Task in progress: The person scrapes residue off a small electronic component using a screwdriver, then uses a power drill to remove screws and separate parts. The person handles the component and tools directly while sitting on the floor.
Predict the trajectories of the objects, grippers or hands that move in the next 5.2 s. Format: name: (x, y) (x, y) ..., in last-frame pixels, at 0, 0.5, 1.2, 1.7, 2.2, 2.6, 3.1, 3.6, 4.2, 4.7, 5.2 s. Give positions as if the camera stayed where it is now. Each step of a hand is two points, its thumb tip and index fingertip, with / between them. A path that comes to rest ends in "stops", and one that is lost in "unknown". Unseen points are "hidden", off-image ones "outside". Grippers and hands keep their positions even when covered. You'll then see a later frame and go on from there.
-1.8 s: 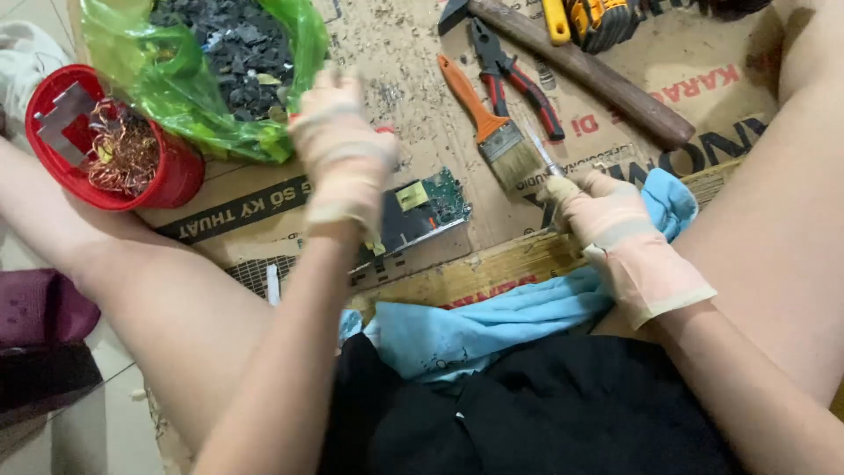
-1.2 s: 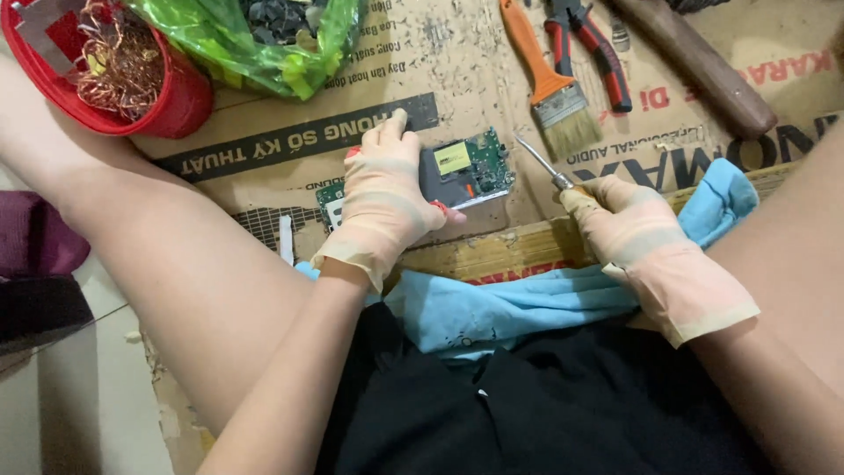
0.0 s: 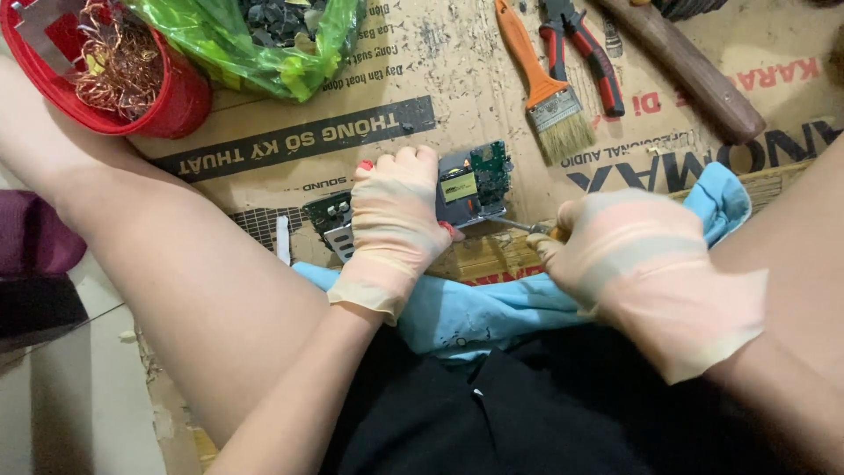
flathead screwdriver with amber handle: (545, 231) (548, 229) (523, 220) (522, 241) (530, 244) (529, 246) (521, 251) (533, 249) (532, 252) (529, 254) (531, 246)
left hand: (453, 230)/(424, 167) (443, 222)/(422, 163) (442, 235)/(426, 169) (444, 225)/(424, 166) (448, 220)/(425, 162) (447, 227)/(426, 167) (449, 234)/(425, 168) (454, 237)/(425, 167) (448, 234)/(423, 170) (438, 237)/(426, 173) (436, 227)/(420, 163)
right hand: (553, 243)/(571, 246) (575, 247)/(584, 261) (532, 252)/(547, 244) (513, 256)/(540, 259) (512, 254)/(545, 272) (511, 260)/(542, 272) (511, 271)/(542, 270) (523, 256)/(550, 272) (521, 262)/(550, 270) (518, 261)/(541, 266) (521, 246)/(544, 261)

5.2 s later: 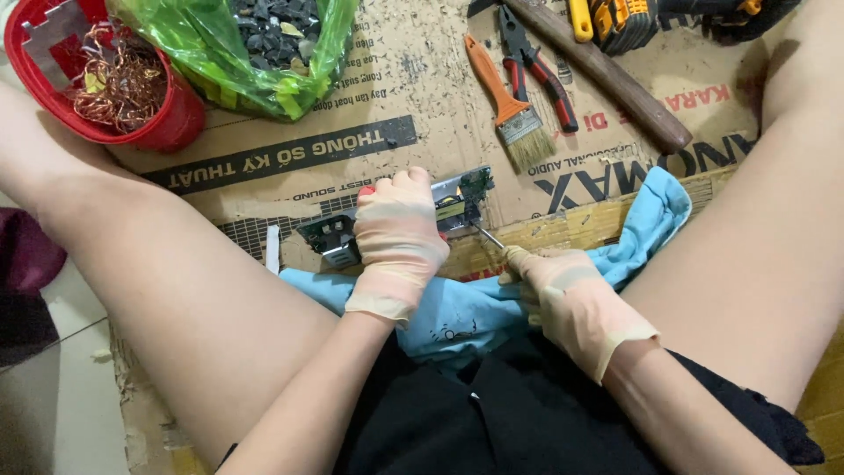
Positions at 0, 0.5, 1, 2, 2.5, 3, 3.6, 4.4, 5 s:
green circuit board with metal heatsink: (396, 215) (398, 197) (398, 205) (399, 209) stops
flathead screwdriver with amber handle: (508, 252) (568, 219) (538, 209) (503, 224) (522, 240) (535, 241) (521, 245) (505, 248) (484, 262)
left hand: (424, 236)/(410, 178) (440, 233)/(407, 182) (437, 236)/(408, 186) (420, 223)/(410, 180) (437, 228)/(418, 178) (434, 227)/(415, 178) (435, 221)/(415, 173) (424, 222)/(417, 178) (424, 218)/(419, 180)
right hand: (501, 252)/(519, 266) (567, 227)/(579, 241) (549, 218)/(560, 199) (533, 250)/(556, 256) (531, 290)/(549, 276) (517, 240)/(530, 266) (528, 247)/(537, 274) (515, 244)/(520, 270) (492, 259)/(486, 281)

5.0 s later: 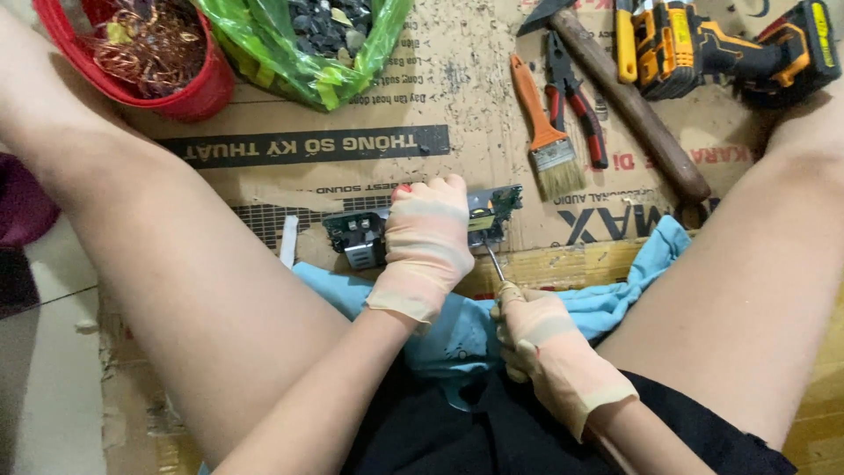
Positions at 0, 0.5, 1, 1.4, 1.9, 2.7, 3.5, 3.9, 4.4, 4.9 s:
green circuit board with metal heatsink: (422, 224) (423, 222) (427, 217) (426, 218) (423, 219) (416, 195) (399, 193) stops
flathead screwdriver with amber handle: (506, 288) (508, 280) (521, 279) (521, 281) (530, 275) (557, 225) stops
knife with yellow handle: (624, 24) (624, 24) (624, 24) (624, 24) (624, 24) (646, 13) (549, 251) (543, 266) (529, 270) (550, 270)
left hand: (445, 233)/(446, 194) (449, 237)/(448, 195) (458, 246)/(444, 183) (458, 240)/(442, 189) (449, 236)/(443, 187) (447, 207)/(426, 170) (433, 207)/(414, 151) (431, 206)/(413, 148) (436, 206)/(409, 145) (439, 207)/(413, 148)
right hand: (513, 285)/(506, 307) (509, 276)/(500, 309) (510, 283)/(535, 297) (520, 291)/(534, 298) (531, 280)/(538, 295) (620, 51)/(648, 54) (555, 261)/(558, 267) (546, 271)/(547, 277) (529, 272)/(529, 274) (539, 272)/(541, 263)

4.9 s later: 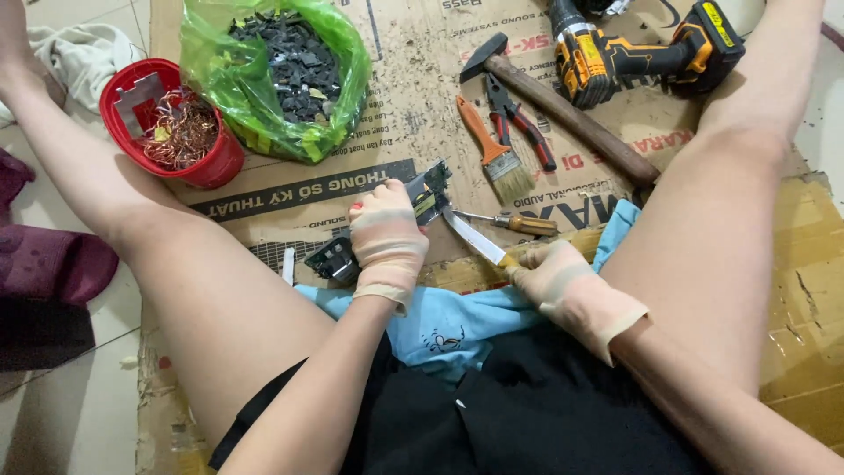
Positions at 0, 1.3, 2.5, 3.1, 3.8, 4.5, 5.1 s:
green circuit board with metal heatsink: (380, 223) (379, 227) (381, 221) (383, 234) (382, 240) (381, 199) (394, 215)
flathead screwdriver with amber handle: (505, 222) (505, 222) (505, 222) (493, 248) (467, 235) (507, 234) (515, 230)
knife with yellow handle: (505, 261) (509, 251) (545, 97) stops
left hand: (420, 233)/(388, 188) (417, 235)/(384, 191) (423, 241)/(386, 208) (413, 247)/(388, 196) (409, 248)/(389, 201) (412, 172)/(397, 189) (394, 168)/(401, 187)
right hand: (508, 271)/(515, 266) (511, 267)/(514, 259) (526, 202)/(553, 219) (499, 265)/(505, 273) (483, 248)/(492, 283) (515, 243)/(519, 267) (509, 244)/(515, 257)

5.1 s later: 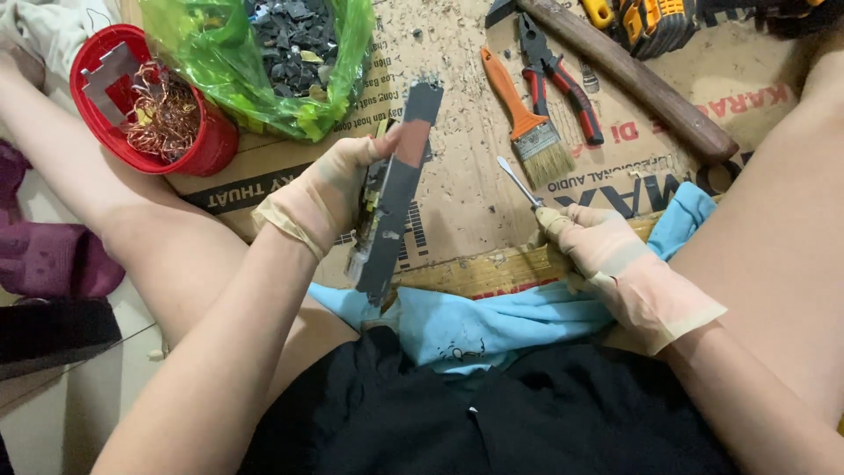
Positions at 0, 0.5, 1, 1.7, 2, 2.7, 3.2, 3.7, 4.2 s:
green circuit board with metal heatsink: (394, 191) (420, 209) (450, 205) (437, 201) (426, 192) (376, 134) (402, 144) (446, 181) (478, 184)
flathead screwdriver with amber handle: (542, 208) (519, 159) (535, 159) (546, 130) (536, 145) (509, 192) (501, 190) (531, 190) (577, 181)
small pink and grey thermal pad: (413, 142) (445, 167) (442, 155) (439, 139) (437, 132) (404, 100) (383, 79) hidden hidden
left hand: (390, 134)/(402, 154) (429, 165)/(424, 182) (498, 201)/(463, 187) (461, 170)/(448, 175) (421, 121)/(436, 145) (382, 81)/(369, 107) (367, 56)/(372, 78) (436, 106)/(419, 137) (410, 114)/(388, 145)
right hand: (537, 218)/(544, 231) (504, 151)/(509, 176) (527, 113)/(515, 160) (513, 147)/(520, 121) (524, 148)/(518, 161) (494, 200)/(505, 213) (494, 197)/(495, 211) (476, 232)/(516, 217) (521, 214)/(552, 202)

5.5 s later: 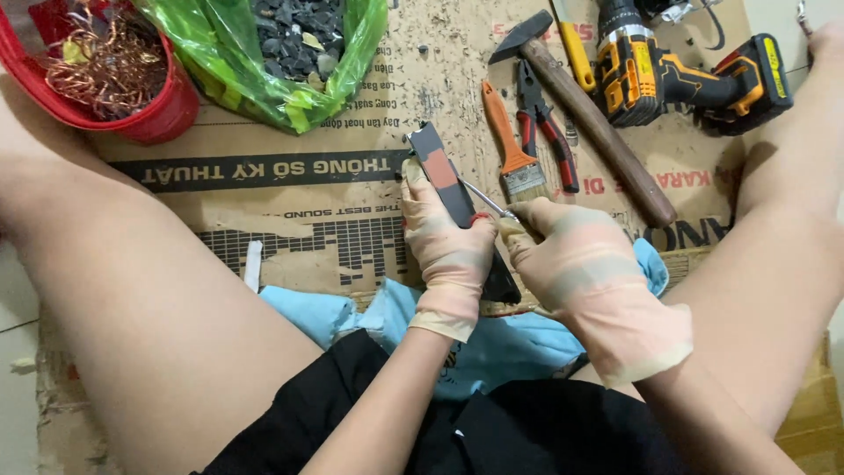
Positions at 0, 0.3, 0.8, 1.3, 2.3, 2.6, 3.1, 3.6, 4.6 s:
green circuit board with metal heatsink: (459, 211) (465, 209) (464, 212) (465, 216) (458, 220) (464, 217) (457, 224) (454, 240) (463, 207)
flathead screwdriver with amber handle: (510, 218) (503, 213) (491, 208) (475, 200) (467, 195) (493, 170) (512, 182) (340, 44) (473, 185)
small pink and grey thermal pad: (439, 169) (442, 167) (442, 169) (439, 167) (439, 167) (467, 148) (486, 142) hidden hidden
left hand: (478, 221)/(415, 165) (488, 216)/(418, 164) (490, 218)/(418, 163) (486, 214)/(417, 162) (410, 180)/(433, 168) (487, 221)/(425, 177) (480, 220)/(414, 182) (470, 236)/(419, 198) (484, 211)/(427, 172)
right hand: (509, 232)/(513, 212) (506, 240)/(509, 223) (511, 224)/(508, 236) (485, 222)/(492, 227) (467, 221)/(465, 176) (458, 177)/(457, 144) (510, 169)/(510, 164) (329, 35)/(342, 56) (464, 194)/(445, 173)

